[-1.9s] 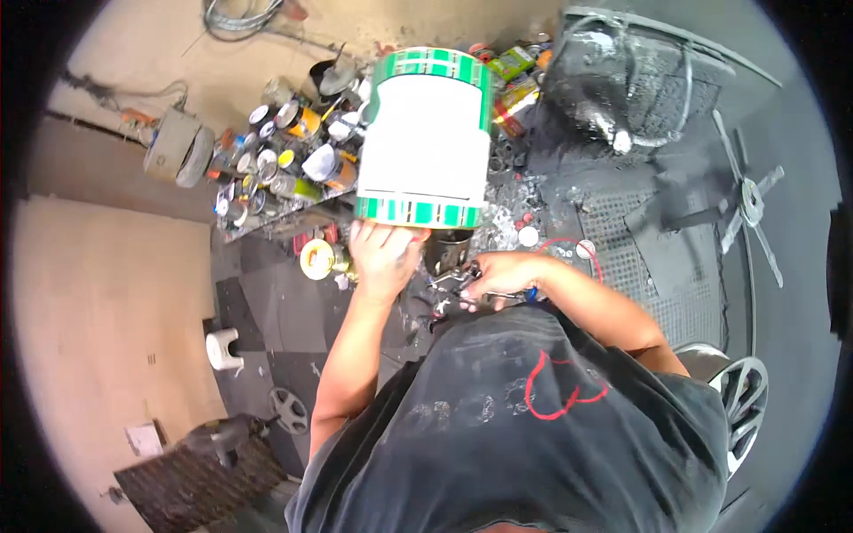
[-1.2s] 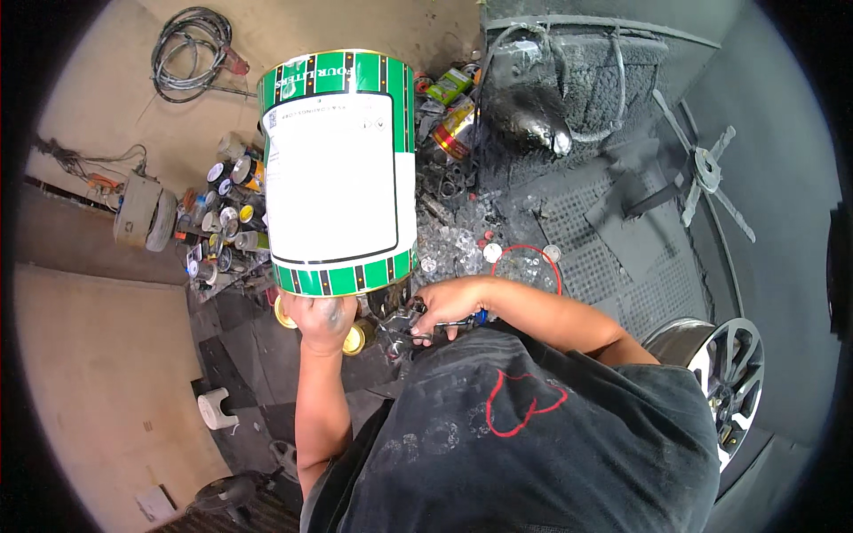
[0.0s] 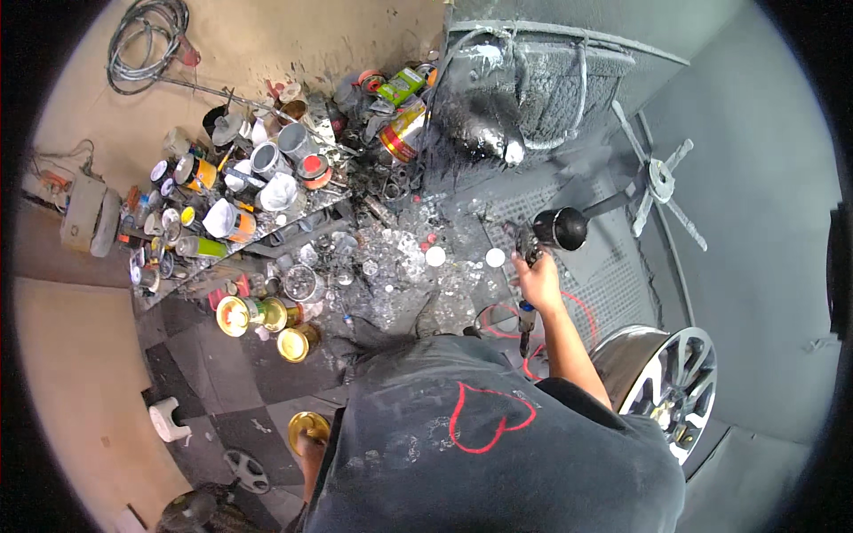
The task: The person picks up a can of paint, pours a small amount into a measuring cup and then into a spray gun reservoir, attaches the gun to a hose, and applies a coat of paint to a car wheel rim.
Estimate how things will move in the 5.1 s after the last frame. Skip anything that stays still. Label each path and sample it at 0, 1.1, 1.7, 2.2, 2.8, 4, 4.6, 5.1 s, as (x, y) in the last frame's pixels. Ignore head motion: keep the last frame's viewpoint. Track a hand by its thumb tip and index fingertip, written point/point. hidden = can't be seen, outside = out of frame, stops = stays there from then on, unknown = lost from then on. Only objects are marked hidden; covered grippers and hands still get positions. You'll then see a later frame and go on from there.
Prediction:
green and white can with gold top: (309, 432) (308, 401) (319, 404) (313, 400) (319, 397) (271, 351) (258, 345) (259, 346)
spray gun with black cup: (541, 240) (592, 190) (586, 168) (553, 201) (549, 200) (544, 225) (550, 206) (500, 174)
red air hose: (576, 304) (519, 275) (511, 248) (514, 270) (490, 274) (466, 305) (459, 307) (459, 284)
left hand: (297, 426)/(309, 419) (304, 398)/(311, 398) (312, 404)/(320, 402) (309, 399)/(315, 400) (321, 398)/(328, 397) (279, 352)/(280, 354) (273, 347)/(270, 345) (291, 378)/(287, 375)
right hand: (514, 258)/(519, 259) (566, 206)/(565, 210) (562, 185)/(564, 182) (537, 222)/(546, 203) (529, 225)/(535, 212) (519, 245)/(524, 249) (517, 233)/(527, 233) (479, 196)/(485, 201)

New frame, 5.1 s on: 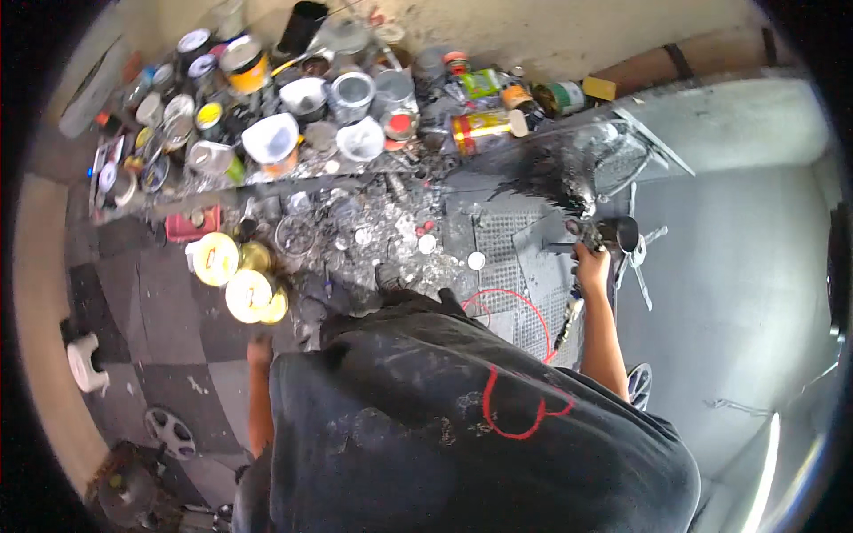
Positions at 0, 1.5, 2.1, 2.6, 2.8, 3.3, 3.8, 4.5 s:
spray gun with black cup: (601, 237) (612, 143) stops
red air hose: (513, 294) (483, 191) stops
left hand: (275, 338)/(268, 333) (335, 379)/(328, 377) (357, 475)/(359, 473) (347, 456)/(345, 449) (350, 442)/(351, 436) (289, 494)/(288, 489) outside outside
right hand: (578, 243)/(578, 247) (458, 182)/(474, 148) (344, 308)/(346, 303) (218, 369)/(223, 363) (216, 401)/(218, 378) (165, 436)/(168, 429) (177, 425)/(175, 417) (190, 478)/(191, 475)

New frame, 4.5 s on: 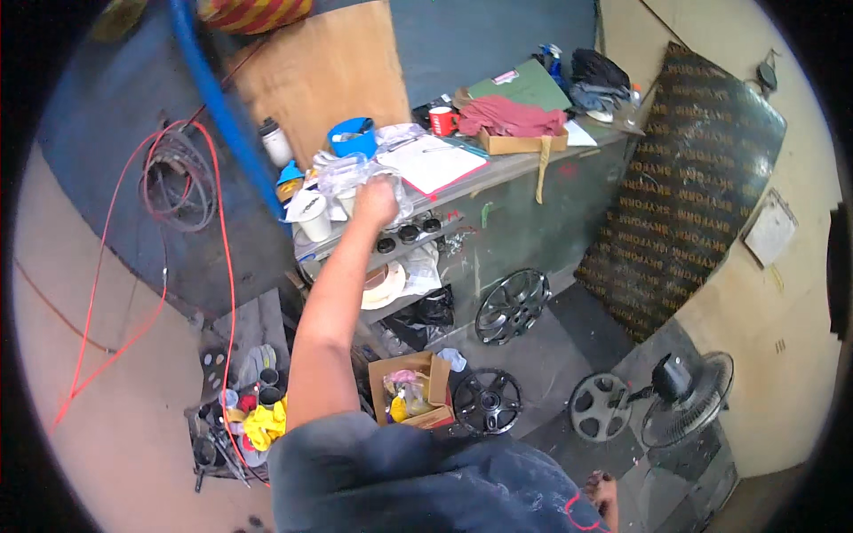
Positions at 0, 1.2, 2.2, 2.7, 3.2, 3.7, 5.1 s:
white cup of black paint: (388, 200) (585, 463) outside outside outside outside hidden
white cup lid: (384, 183) (590, 458) outside outside outside outside outside
left hand: (389, 200)/(388, 184) (577, 476)/(595, 445) outside outside outside outside unknown
right hand: (593, 474)/(592, 476) (562, 474)/(595, 446) outside outside outside outside unknown

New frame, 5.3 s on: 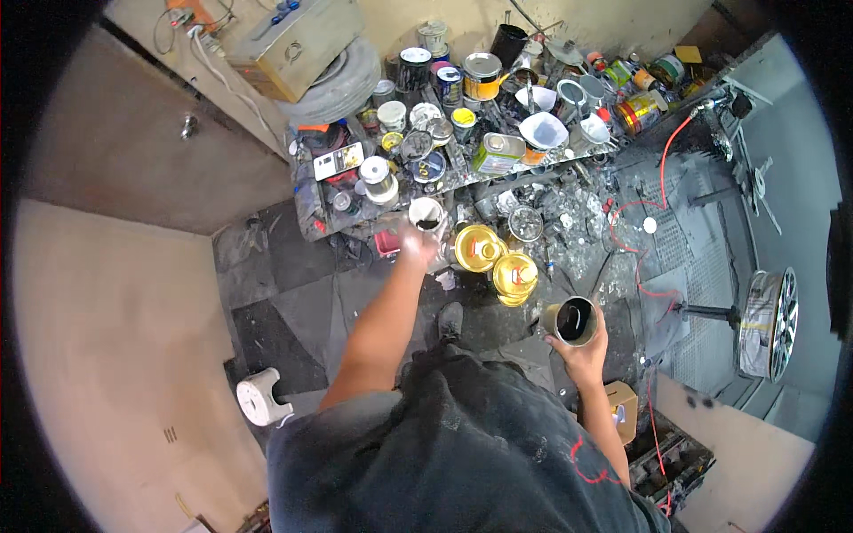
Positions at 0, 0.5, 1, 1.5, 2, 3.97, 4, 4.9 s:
white cup of black paint: (572, 321) (577, 331) (610, 363) (632, 399) (642, 463) (605, 513) (605, 515) (604, 520)
white cup lid: (426, 215) (420, 175) (419, 172) hidden hidden hidden hidden hidden
left hand: (408, 210)/(423, 201) (398, 180)/(416, 176) (490, 305)/(489, 305) (491, 366)/(496, 357) (632, 439)/(628, 433) (611, 509)/(604, 508) (611, 512)/(603, 511) (605, 520)/(600, 518)
right hand: (545, 341)/(579, 305) (549, 343)/(587, 316) (586, 371)/(620, 351) (611, 409)/(646, 391) (630, 463)/(651, 461) outside outside outside

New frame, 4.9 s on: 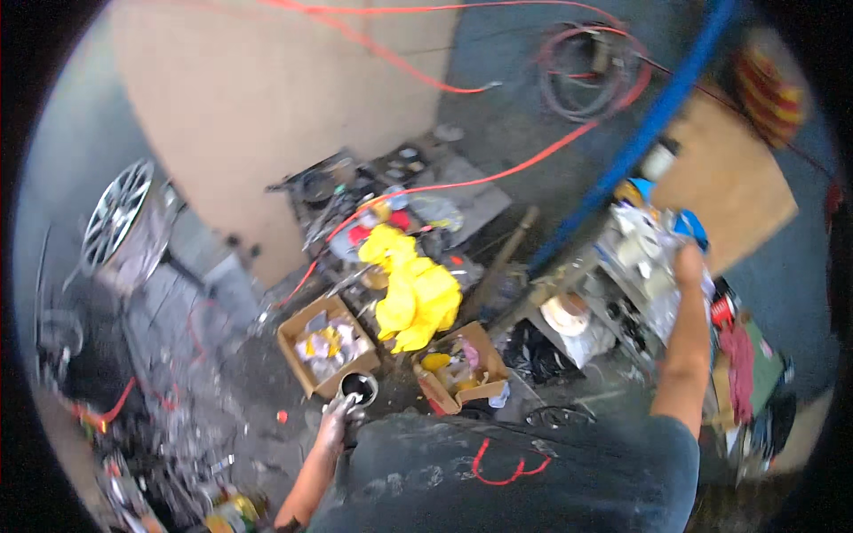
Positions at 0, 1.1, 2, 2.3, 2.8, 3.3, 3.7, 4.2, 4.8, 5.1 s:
white cup of black paint: (357, 390) (352, 393) (340, 388) (329, 394) (331, 401) (263, 403) (203, 430) (156, 418) (106, 370) (98, 355)
white paper paint strainer: hidden hidden (702, 242) (730, 265) (707, 246) (317, 401) (196, 404) (147, 406) (93, 353) (81, 342)
left hand: (350, 397)/(355, 400) (343, 400)/(352, 401) (326, 393)/(340, 398) (318, 399)/(330, 404) (324, 406)/(338, 410) (256, 414)/(265, 415) (197, 438)/(208, 431) (150, 428)/(157, 416) (99, 377)/(107, 374) (95, 363)/(103, 363)
right hand: (679, 252)/(682, 250) (693, 241)/(695, 246) (711, 239)/(723, 249) (729, 257)/(739, 267) (716, 237)/(727, 238) (336, 400)/(327, 400) (221, 400)/(220, 403) (174, 408)/(171, 407) (118, 370)/(108, 361) (100, 361)/(93, 354)

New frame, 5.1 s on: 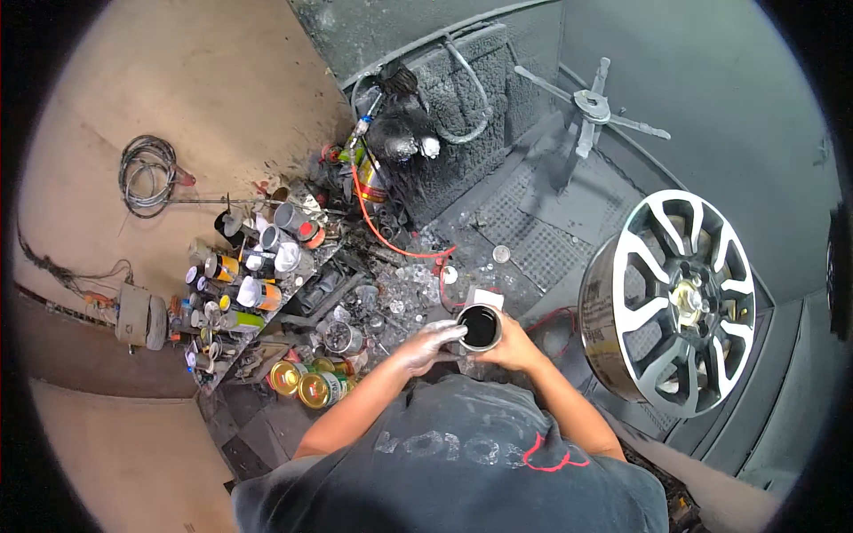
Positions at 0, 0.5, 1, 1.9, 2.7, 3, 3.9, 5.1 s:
white cup of black paint: (478, 329) (470, 219) (418, 148) (413, 42) (406, 44) (406, 43) (396, 27) (330, 187)
white paper paint strainer: (486, 298) (446, 181) (385, 128) (371, 61) stops
left hand: (461, 327)/(468, 330) (430, 217)/(442, 186) (390, 162)/(400, 150) (374, 88)/(374, 83) (380, 83)/(381, 75) (381, 83)/(378, 78) (377, 178)/(371, 165) (333, 245)/(327, 239)
right hand: (470, 359)/(474, 309) (456, 242)/(460, 211) (410, 177)/(402, 144) (408, 60)/(413, 43) (407, 58)/(417, 35) (412, 56)/(418, 31) (388, 35)/(398, 31) (333, 204)/(326, 187)

